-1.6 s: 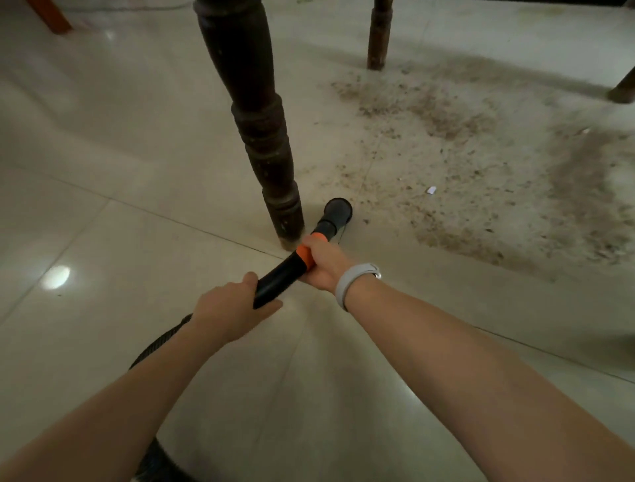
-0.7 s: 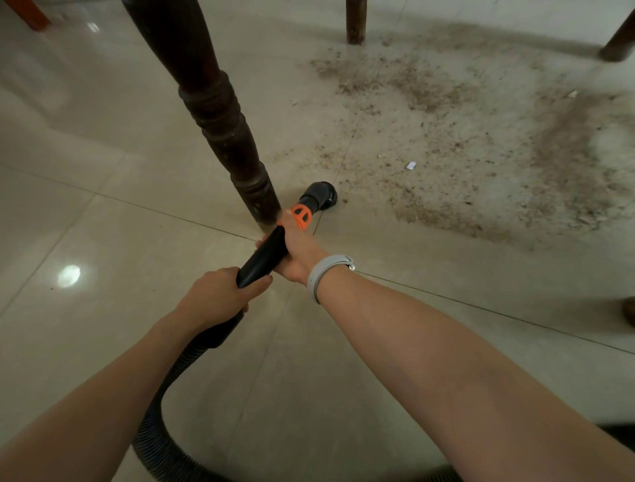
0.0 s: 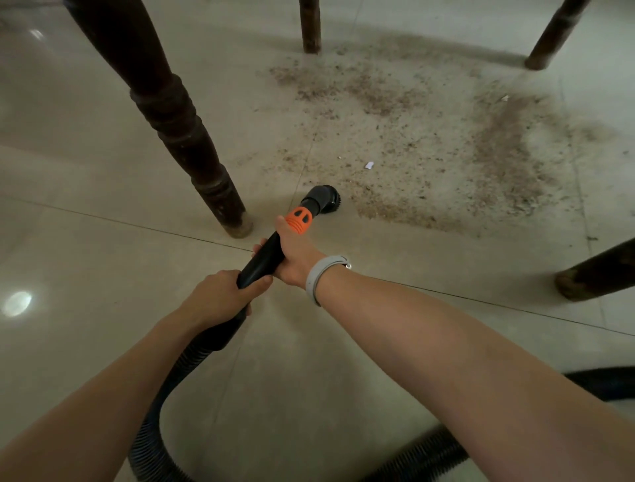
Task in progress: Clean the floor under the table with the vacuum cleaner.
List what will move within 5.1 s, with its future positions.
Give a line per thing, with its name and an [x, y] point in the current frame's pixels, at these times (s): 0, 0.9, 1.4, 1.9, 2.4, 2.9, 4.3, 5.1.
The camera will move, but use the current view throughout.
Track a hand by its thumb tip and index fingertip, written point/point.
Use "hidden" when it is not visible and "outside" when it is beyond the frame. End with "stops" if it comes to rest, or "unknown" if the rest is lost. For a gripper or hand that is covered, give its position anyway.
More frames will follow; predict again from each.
black vacuum hose with orange collar and brush nozzle: [261, 262] [314, 265] [370, 263] [400, 275] [366, 298] [428, 281] stops
left hand: [272, 275]/[253, 297] [322, 280]/[300, 298] [378, 278]/[350, 295] [407, 292]/[379, 303] [369, 320]/[345, 315] [431, 298]/[404, 283] [415, 297]/[410, 288] [427, 302]/[413, 295]
right hand: [270, 220]/[270, 235] [330, 227]/[325, 240] [389, 227]/[380, 240] [421, 243]/[414, 252] [384, 270]/[390, 284] [461, 259]/[460, 272] [453, 241]/[450, 257] [454, 247]/[451, 260]

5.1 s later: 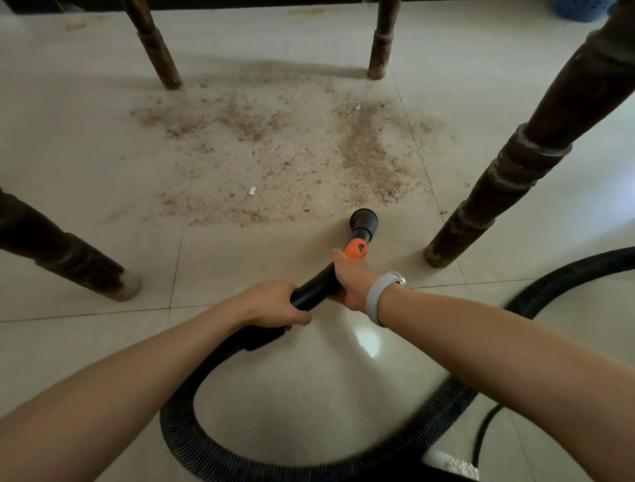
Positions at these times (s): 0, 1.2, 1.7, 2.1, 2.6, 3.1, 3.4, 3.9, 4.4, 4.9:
black vacuum hose with orange collar and brush nozzle: [315, 288] [237, 293] [191, 298] [158, 303] [129, 297] [176, 288] [175, 310] [173, 296] [181, 313] [155, 294]
left hand: [311, 315]/[301, 310] [237, 307]/[218, 319] [189, 314]/[177, 330] [158, 316]/[147, 340] [124, 297]/[130, 330] [178, 287]/[199, 306] [175, 307]/[196, 322] [173, 300]/[191, 321] [180, 320]/[193, 339] [151, 296]/[176, 312]
right hand: [331, 254]/[333, 265] [253, 252]/[256, 265] [202, 253]/[214, 267] [160, 266]/[170, 274] [123, 266]/[131, 276] [150, 261]/[155, 269] [146, 287]/[154, 290] [148, 263]/[159, 276] [162, 280]/[169, 286] [125, 264]/[136, 268]

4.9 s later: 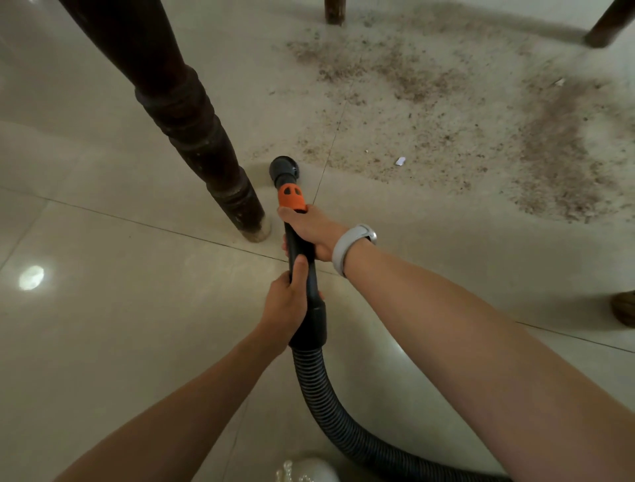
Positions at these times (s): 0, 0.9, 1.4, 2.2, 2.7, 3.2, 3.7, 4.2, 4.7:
black vacuum hose with orange collar and brush nozzle: [301, 252] [339, 298] [308, 249] [328, 250] [350, 257] [375, 263] [380, 262] [385, 275] [399, 246]
left hand: [300, 254]/[316, 278] [341, 303]/[349, 332] [302, 239]/[325, 273] [326, 242]/[345, 278] [350, 250]/[364, 288] [377, 251]/[386, 295] [382, 252]/[390, 297] [387, 266]/[394, 312] [406, 233]/[408, 282]
right hand: [279, 211]/[286, 219] [319, 253]/[327, 263] [290, 198]/[294, 219] [320, 201]/[319, 221] [344, 206]/[342, 228] [374, 209]/[371, 229] [379, 211]/[377, 230] [388, 221]/[382, 242] [401, 194]/[396, 213]

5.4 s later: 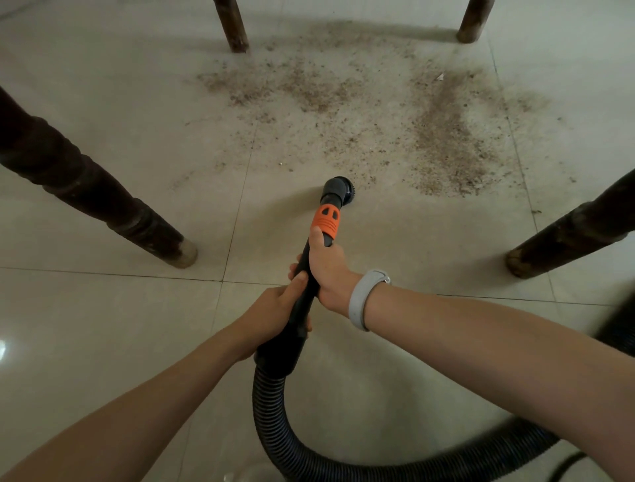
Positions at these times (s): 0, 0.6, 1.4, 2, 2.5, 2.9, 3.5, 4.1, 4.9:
black vacuum hose with orange collar and brush nozzle: [308, 279] [310, 245] [331, 258] [327, 240] [342, 270] [349, 234] [339, 269] [355, 245] [374, 244]
left hand: [307, 271]/[314, 320] [309, 235]/[317, 274] [331, 251]/[330, 291] [326, 234]/[329, 273] [343, 264]/[339, 307] [350, 222]/[349, 265] [340, 263]/[336, 305] [357, 238]/[354, 281] [378, 237]/[369, 281]
right hand: [312, 230]/[305, 251] [309, 198]/[305, 216] [336, 216]/[329, 232] [327, 198]/[322, 216] [354, 227]/[343, 245] [353, 187]/[344, 205] [346, 224]/[339, 239] [363, 201]/[361, 216] [380, 203]/[380, 217]

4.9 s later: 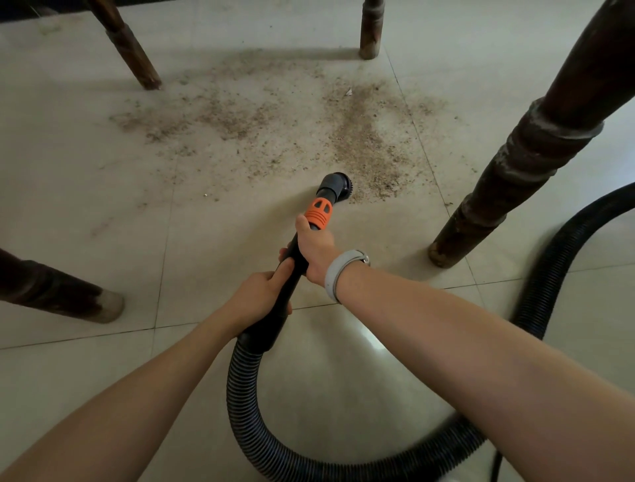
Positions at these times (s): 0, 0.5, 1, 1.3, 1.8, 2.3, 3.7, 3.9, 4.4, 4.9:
black vacuum hose with orange collar and brush nozzle: [295, 263] [305, 273] [331, 265] [346, 257] [351, 263] [363, 239] [341, 259] [331, 261] [286, 265] [308, 267]
left hand: [293, 256]/[294, 301] [302, 269]/[300, 313] [328, 263]/[322, 300] [345, 255]/[336, 290] [359, 254]/[339, 283] [363, 235]/[336, 259] [338, 266]/[321, 292] [329, 268]/[312, 294] [285, 271]/[280, 301] [310, 273]/[296, 303]
right hand: [295, 222]/[297, 236] [306, 232]/[309, 247] [332, 226]/[332, 241] [353, 219]/[349, 235] [385, 223]/[367, 243] [395, 205]/[379, 224] [351, 219]/[340, 238] [340, 220]/[330, 239] [286, 223]/[284, 243] [316, 224]/[311, 244]

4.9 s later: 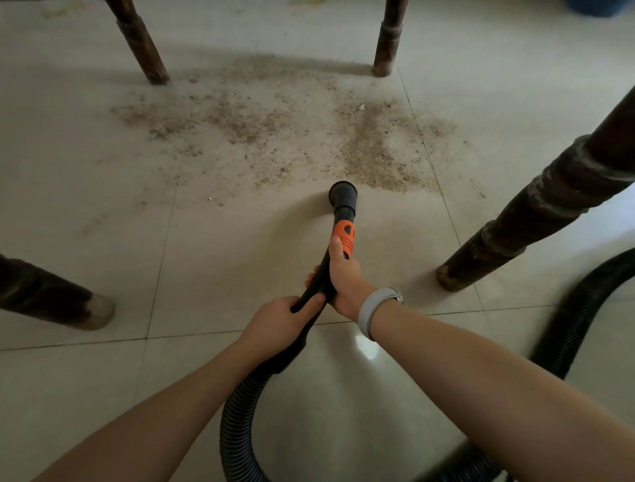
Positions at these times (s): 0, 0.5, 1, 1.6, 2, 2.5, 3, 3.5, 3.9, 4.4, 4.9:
black vacuum hose with orange collar and brush nozzle: [320, 284] [374, 281] [363, 265] [377, 246] [381, 263] [367, 279] [343, 276] [316, 275] [289, 281] [245, 306] [207, 329]
left hand: [322, 291]/[306, 322] [369, 294]/[343, 295] [349, 264]/[331, 268] [362, 246]/[340, 253] [371, 275]/[347, 273] [361, 295]/[345, 298] [339, 292]/[324, 295] [312, 288]/[298, 296] [283, 296]/[270, 304] [241, 325]/[233, 334] [205, 349]/[203, 360]
right hand: [330, 240]/[324, 260] [420, 235]/[389, 255] [423, 227]/[410, 252] [418, 211]/[401, 226] [415, 222]/[399, 239] [393, 231]/[381, 249] [366, 225]/[356, 243] [335, 218]/[327, 238] [303, 224]/[298, 244] [251, 243]/[250, 263] [201, 261]/[204, 284]

